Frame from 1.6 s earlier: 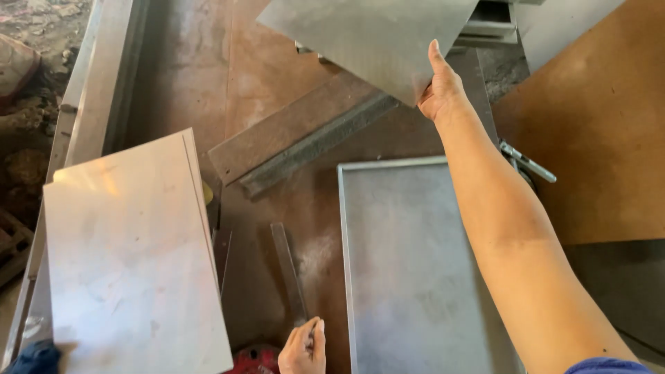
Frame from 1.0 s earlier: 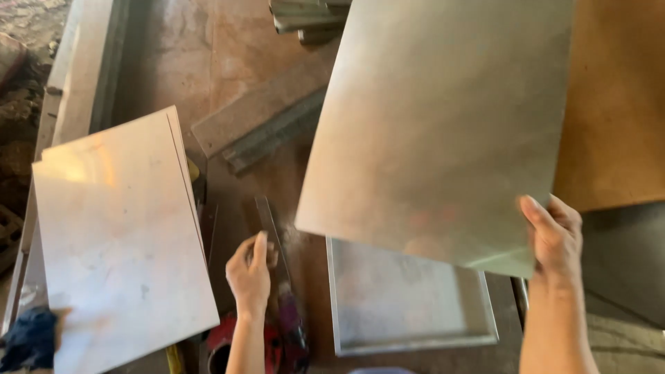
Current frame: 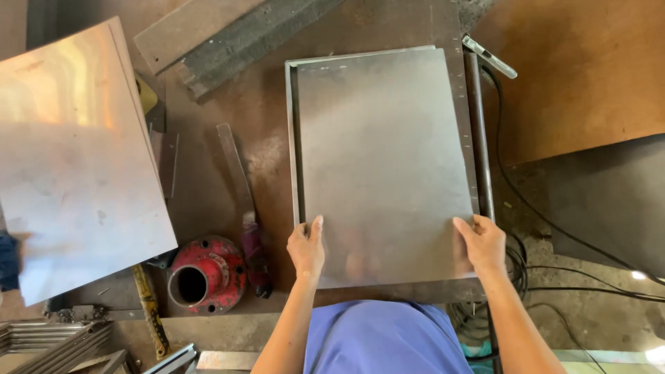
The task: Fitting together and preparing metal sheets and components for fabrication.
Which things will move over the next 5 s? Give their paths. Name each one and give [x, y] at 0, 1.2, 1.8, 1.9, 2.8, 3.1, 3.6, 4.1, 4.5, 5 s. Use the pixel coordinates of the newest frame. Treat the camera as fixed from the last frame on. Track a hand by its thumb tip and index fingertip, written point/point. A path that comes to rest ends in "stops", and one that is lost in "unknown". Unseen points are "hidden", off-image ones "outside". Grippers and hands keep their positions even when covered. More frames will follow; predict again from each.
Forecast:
flat grey metal sheet: [382, 166] [382, 164] [376, 159] [376, 160] [377, 153] [376, 153] [376, 153] [357, 152] [360, 147] [374, 160]
left hand: [321, 219]/[315, 233] [308, 222]/[305, 223] [305, 223]/[301, 223] [303, 222]/[300, 223] [304, 196]/[301, 192] [302, 197]/[299, 191] [304, 195]/[300, 189] [308, 195]/[304, 184] [309, 198]/[307, 181] [304, 197]/[301, 184]
right hand: [457, 225]/[460, 224] [453, 222]/[464, 224] [447, 221]/[461, 218] [446, 220]/[460, 216] [445, 218]/[459, 213] [444, 217]/[457, 212] [442, 213]/[457, 205] [304, 166]/[317, 167] [301, 166]/[316, 166] [386, 201]/[393, 199]

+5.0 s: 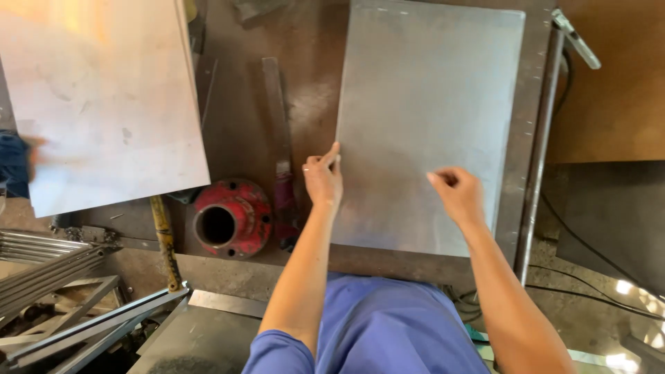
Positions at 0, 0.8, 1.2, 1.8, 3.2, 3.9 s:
flat grey metal sheet: [424, 130] [439, 136] [441, 136] [435, 139] [435, 128] [428, 135]
left hand: [338, 159]/[338, 143] [360, 182]/[332, 165] [361, 184]/[332, 165] [362, 208]/[339, 180] [359, 247]/[338, 208] [363, 246]/[337, 211]
right hand: [431, 176]/[437, 175] [489, 244]/[503, 232] [489, 247]/[502, 241] [493, 242]/[496, 243] stops

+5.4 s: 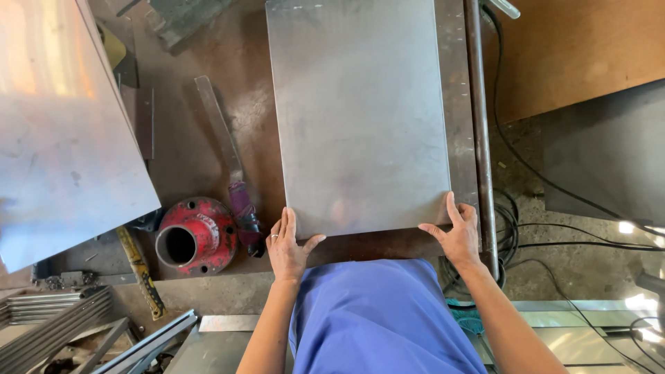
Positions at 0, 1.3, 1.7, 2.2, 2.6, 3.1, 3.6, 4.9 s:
flat grey metal sheet: [359, 112] [356, 92] [354, 86] [344, 78] stops
long rusty steel rail: [182, 17] [182, 17] [182, 17] [182, 17] [230, 20] [291, 25] [367, 13] [351, 43]
left hand: [323, 237]/[288, 210] [310, 45]/[280, 18] [312, 38]/[282, 11] [314, 41]/[288, 17] stops
right hand: [421, 228]/[450, 194] [408, 27]/[430, 7] [410, 21]/[424, 1] outside unknown

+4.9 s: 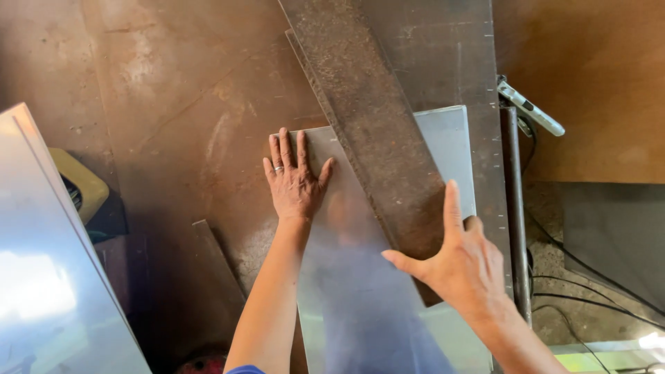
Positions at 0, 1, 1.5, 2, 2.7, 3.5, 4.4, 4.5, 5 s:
flat grey metal sheet: [384, 255] [384, 255] [384, 255] [399, 259] [398, 286] [395, 278] [402, 288] [402, 282] [399, 258]
long rusty steel rail: [369, 125] [377, 135] [387, 205] stops
left hand: [332, 161]/[298, 130] [331, 159]/[297, 128] [307, 197]/[274, 177] [348, 368]/[316, 350] [358, 366]/[310, 358] [359, 365]/[311, 356] [370, 366]/[312, 361] stops
right hand: [388, 260]/[459, 178] [400, 196]/[415, 222] [498, 208]/[497, 221] [495, 334]/[517, 297] [462, 338]/[496, 301] [461, 339]/[492, 305] [457, 343]/[493, 311] stops

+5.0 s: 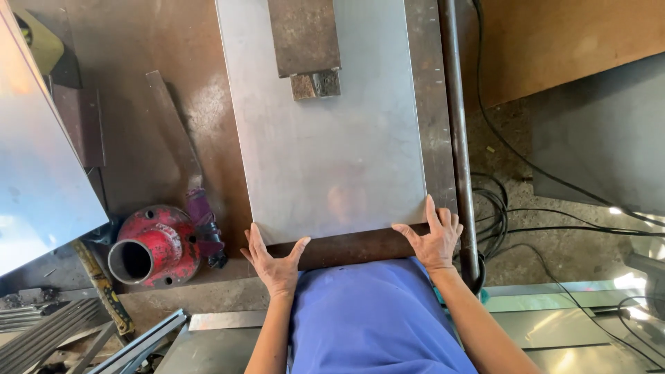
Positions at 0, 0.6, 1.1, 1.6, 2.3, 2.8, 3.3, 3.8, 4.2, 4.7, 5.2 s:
red pipe flange: [156, 247] [156, 247] [156, 247] [156, 247] [156, 247] [156, 247] [156, 247] [156, 247] [156, 247] [145, 250] [140, 283]
left hand: [307, 239]/[252, 224] [300, 236]/[247, 222] [301, 237]/[251, 223] [307, 237]/[249, 224] [311, 239]/[253, 221] [310, 236]/[252, 221] [308, 232]/[248, 219] [307, 231]/[246, 222] [253, 251]/[203, 250] [151, 271]/[97, 264] [140, 309]/[109, 272]
right hand: [395, 226]/[429, 197] [398, 221]/[428, 192] [398, 222]/[430, 188] [393, 223]/[424, 184] [395, 226]/[427, 188] [395, 224]/[427, 187] [395, 220]/[426, 183] [395, 214]/[425, 184] [355, 219]/[368, 198] [164, 267]/[139, 241] [139, 322]/[123, 273]

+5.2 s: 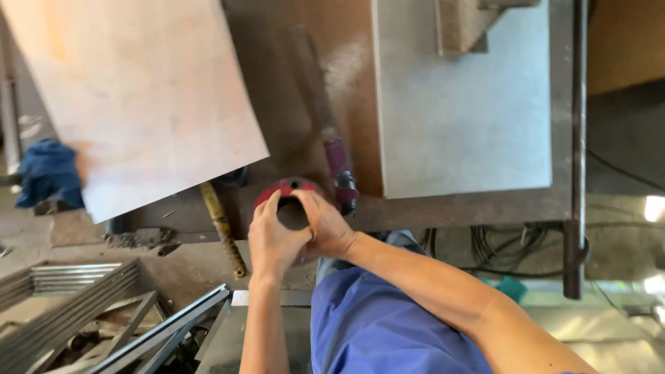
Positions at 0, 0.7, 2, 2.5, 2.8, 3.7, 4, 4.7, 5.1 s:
red pipe flange: [293, 210] [486, 156] [481, 169] stops
stack of shiny metal sheets: [135, 83] [135, 83] [135, 83] [130, 78] [122, 70] [112, 20] [119, 16] [158, 42] [177, 24]
short dark steel block: hidden hidden hidden hidden hidden [270, 85] [357, 131] [518, 89] [499, 78]
left hand: [309, 229]/[278, 191] [505, 183]/[502, 131] [423, 151]/[407, 123] [187, 174]/[206, 169] [174, 156]/[192, 147] [153, 149]/[169, 150] [169, 143]/[184, 143] [189, 172]/[202, 167] [310, 180]/[308, 177]
right hand: [296, 247]/[292, 193] [478, 183]/[518, 136] [538, 149]/[560, 126] [350, 124]/[348, 128] [264, 81]/[258, 105] [275, 57]/[273, 71] [374, 116]/[362, 118] [544, 96]/[532, 90] [536, 76]/[525, 73]

